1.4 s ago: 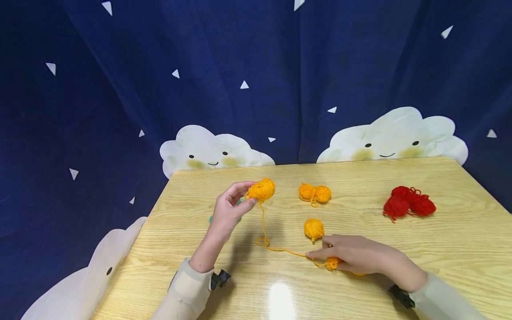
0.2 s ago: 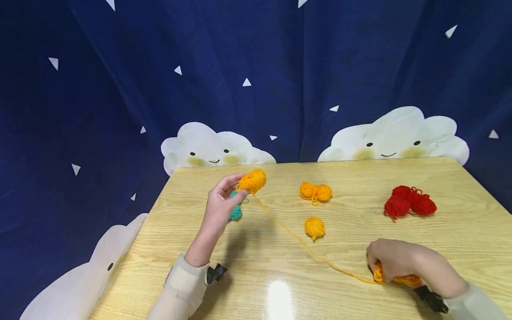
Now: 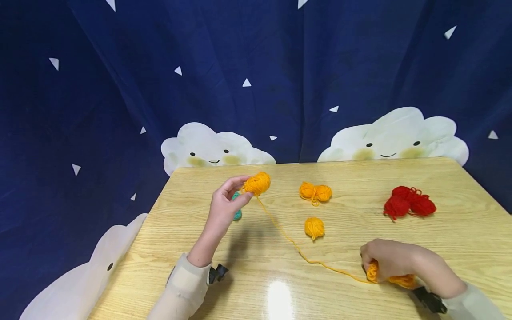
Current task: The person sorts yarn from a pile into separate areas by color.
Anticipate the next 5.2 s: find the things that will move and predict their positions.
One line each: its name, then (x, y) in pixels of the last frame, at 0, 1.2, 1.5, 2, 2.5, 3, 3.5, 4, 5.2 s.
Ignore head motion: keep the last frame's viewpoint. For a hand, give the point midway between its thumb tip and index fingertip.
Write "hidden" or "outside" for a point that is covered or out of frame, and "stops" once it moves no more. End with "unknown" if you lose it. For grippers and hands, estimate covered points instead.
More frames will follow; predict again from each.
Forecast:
small oval yellow yarn ball: (258, 184) (268, 191) (269, 191) (246, 168) (216, 154) (238, 165) (254, 174) (273, 181) (289, 193)
large yellow yarn skein with loose strand: (390, 276) (357, 280) (357, 280) (356, 289) stops
left hand: (253, 186) (264, 192) (264, 191) (242, 171) (213, 158) (234, 167) (251, 175) (270, 182) (288, 193)
right hand: (376, 278) (349, 288) (350, 287) (352, 295) stops

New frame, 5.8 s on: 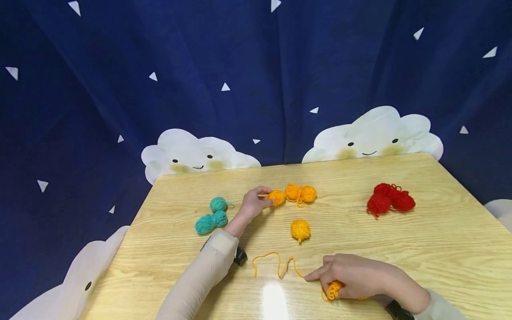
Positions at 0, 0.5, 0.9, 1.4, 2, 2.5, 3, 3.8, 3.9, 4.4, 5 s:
round yellow yarn ball: (301, 230) (301, 230) (301, 230) (301, 230) (301, 230) (300, 230) (300, 233) (288, 200) (286, 197) (272, 189) (264, 194)
left hand: (275, 196) (276, 196) (274, 188) (291, 197) (306, 219) (307, 227) (307, 233) (293, 199) (290, 196) (276, 187) (270, 190)

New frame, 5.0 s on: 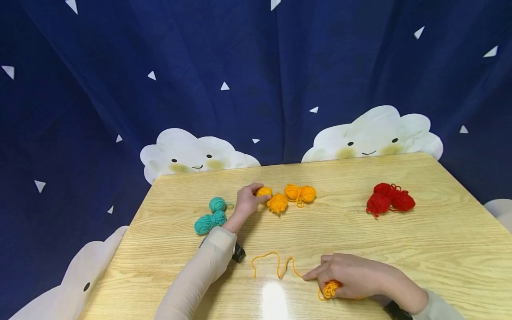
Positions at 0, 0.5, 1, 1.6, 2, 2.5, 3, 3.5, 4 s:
large yellow yarn skein with loose strand: (336, 290) (333, 289) (327, 284) (327, 274) (323, 260) (320, 232) (315, 213) (305, 212) hidden
right hand: (333, 294) (327, 292) (318, 286) (315, 274) (312, 256) (311, 225) (307, 204) (297, 205) unknown

